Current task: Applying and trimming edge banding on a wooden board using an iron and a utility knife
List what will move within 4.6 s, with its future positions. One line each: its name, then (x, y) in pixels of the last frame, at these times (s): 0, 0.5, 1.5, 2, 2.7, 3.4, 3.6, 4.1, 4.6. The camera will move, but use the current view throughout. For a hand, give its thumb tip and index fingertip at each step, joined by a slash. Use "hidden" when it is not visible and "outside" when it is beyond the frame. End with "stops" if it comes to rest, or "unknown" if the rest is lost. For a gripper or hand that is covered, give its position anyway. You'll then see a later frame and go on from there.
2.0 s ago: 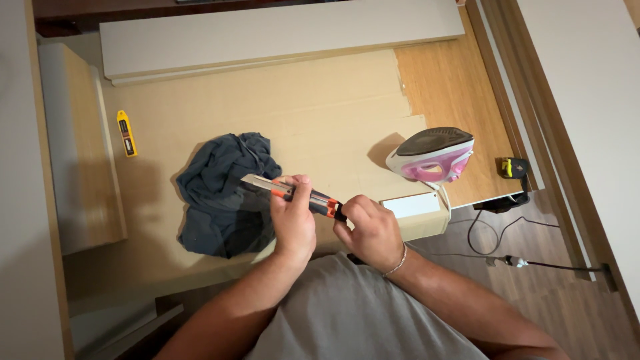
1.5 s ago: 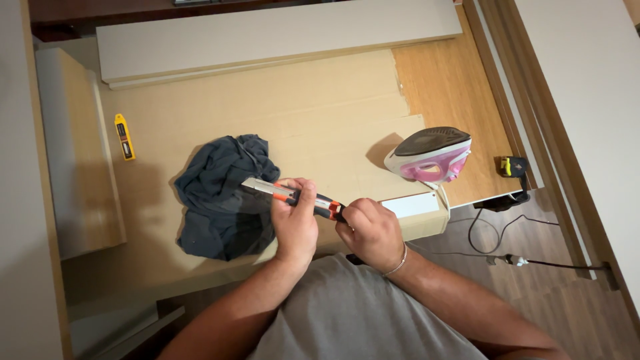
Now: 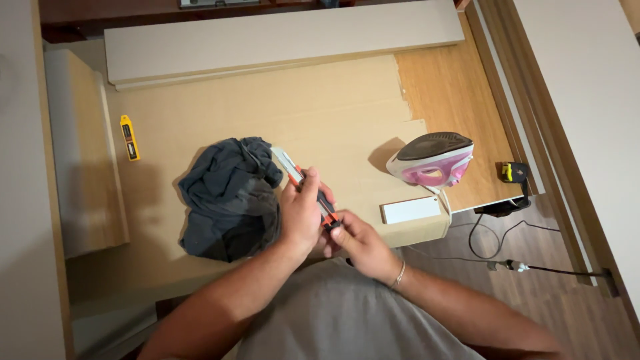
orange and black utility knife: (309, 190) (333, 218) (335, 224) (341, 228) (416, 266) (520, 353) (534, 353) outside outside
left hand: (314, 173)/(320, 192) (335, 206)/(349, 204) (333, 219)/(348, 212) (340, 221)/(353, 222) (405, 236)/(409, 239) (521, 314)/(518, 314) (542, 320)/(536, 325) (578, 341)/(569, 348) outside
right hand: (334, 228)/(328, 232) (334, 220)/(322, 224) (339, 226)/(333, 244) (344, 228)/(339, 245) (418, 261)/(408, 275) (529, 345)/(514, 349) (546, 358)/(527, 347) outside outside

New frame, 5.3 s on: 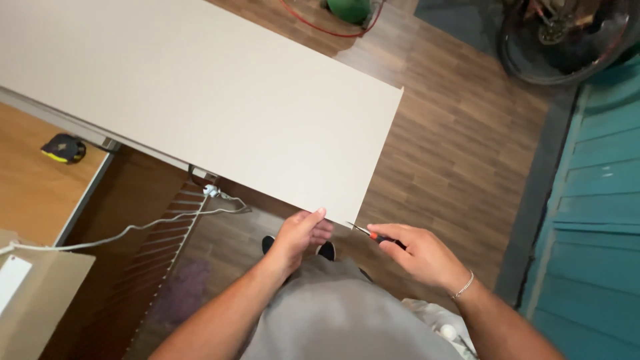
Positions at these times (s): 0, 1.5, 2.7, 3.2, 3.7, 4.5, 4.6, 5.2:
orange and black utility knife: (382, 238) (381, 241) (382, 240) (381, 242) (382, 244) (391, 256) (392, 253) (386, 260)
right hand: (382, 245)/(370, 230) (384, 247)/(370, 234) (381, 246)/(370, 232) (376, 246)/(365, 233) (378, 248)/(367, 234) (386, 247)/(373, 241) (388, 244)/(376, 238) (385, 261)/(369, 228)

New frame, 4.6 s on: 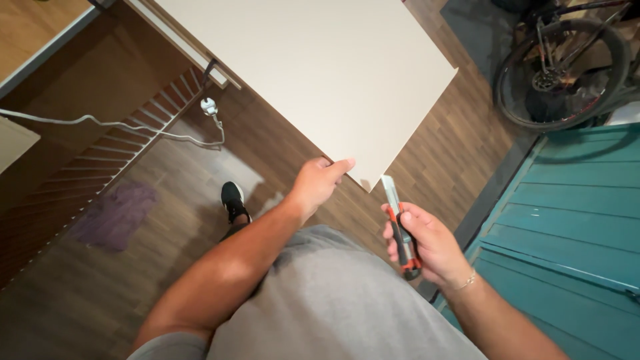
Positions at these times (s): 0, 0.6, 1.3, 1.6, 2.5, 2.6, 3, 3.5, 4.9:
orange and black utility knife: (401, 227) (400, 232) (390, 209) (389, 209) (388, 211) (388, 210) (388, 210) (387, 208) (382, 204)
right hand: (401, 217)/(387, 208) (400, 232)/(390, 196) (397, 219)/(384, 200) stops

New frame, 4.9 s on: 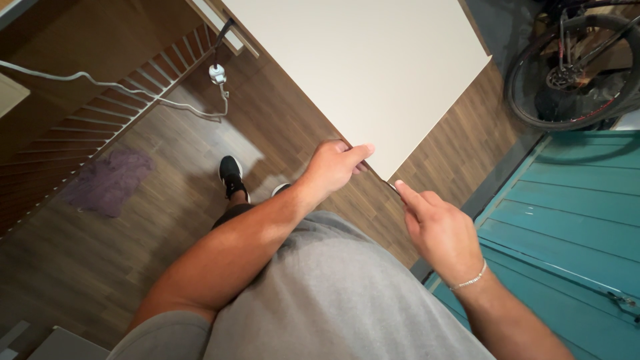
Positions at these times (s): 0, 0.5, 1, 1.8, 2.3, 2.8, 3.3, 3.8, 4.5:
orange and black utility knife: (399, 194) (395, 191) (388, 191) (425, 214) (525, 184) (537, 110) (530, 76) (519, 76) (521, 71)
left hand: (373, 148)/(370, 162) (369, 151)/(359, 168) (368, 152)/(358, 170) (373, 197)/(360, 199) (520, 87)/(514, 86) (496, 39)/(488, 54) (502, 45)/(499, 55) (506, 40)/(502, 53) (509, 34)/(506, 47)
right hand: (409, 211)/(401, 189) (407, 211)/(400, 189) (399, 213)/(390, 191) (421, 217)/(410, 211) (522, 190)/(506, 176) (544, 118)/(523, 96) (539, 78)/(515, 67) (528, 80)/(507, 69) (530, 76)/(508, 64)

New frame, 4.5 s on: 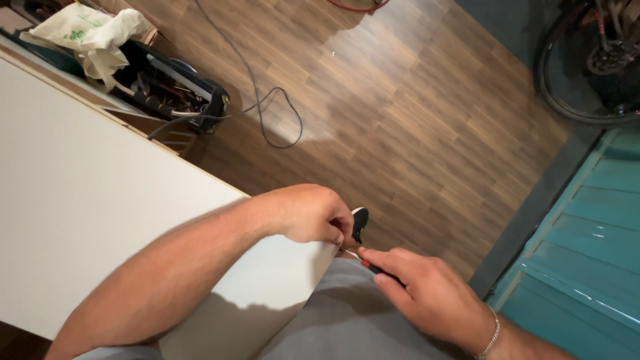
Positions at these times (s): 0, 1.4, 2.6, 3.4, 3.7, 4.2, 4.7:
orange and black utility knife: (372, 266) (369, 267) (400, 251) (344, 244) (344, 248) (350, 248) (385, 239)
left hand: (337, 237)/(341, 247) (336, 234)/(338, 246) (327, 241)/(335, 248) (330, 252)/(330, 242) stops
right hand: (379, 279)/(360, 253) (378, 281)/(360, 255) (400, 255)/(386, 254) (346, 240)/(343, 255) (348, 242)/(345, 258) (353, 244)/(361, 261) (373, 221)/(372, 237)

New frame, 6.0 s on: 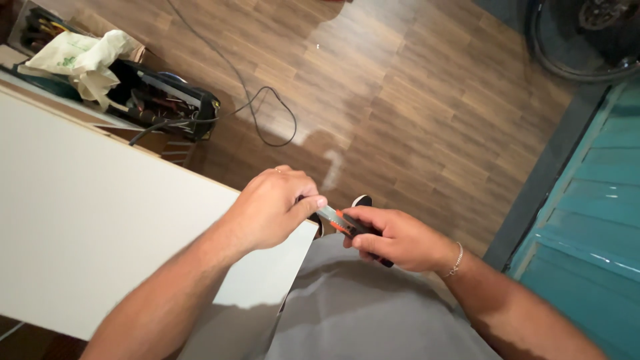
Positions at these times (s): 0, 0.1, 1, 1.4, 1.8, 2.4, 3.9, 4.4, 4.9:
orange and black utility knife: (349, 226) (348, 228) (381, 221) (346, 212) (334, 213) (339, 214) (325, 224) (328, 223) (322, 225)
left hand: (319, 201)/(307, 211) (318, 198)/(305, 209) (309, 231)/(298, 191) (290, 231)/(273, 195) (292, 229)/(270, 200) (293, 225)/(270, 202) (307, 226)/(299, 224) stops
right hand: (356, 241)/(337, 222) (361, 248)/(340, 215) (376, 215)/(370, 218) (342, 214)/(345, 223) (333, 218)/(332, 217) (338, 216)/(335, 223) (327, 228)/(326, 227) (326, 227)/(341, 229) (321, 226)/(340, 226)

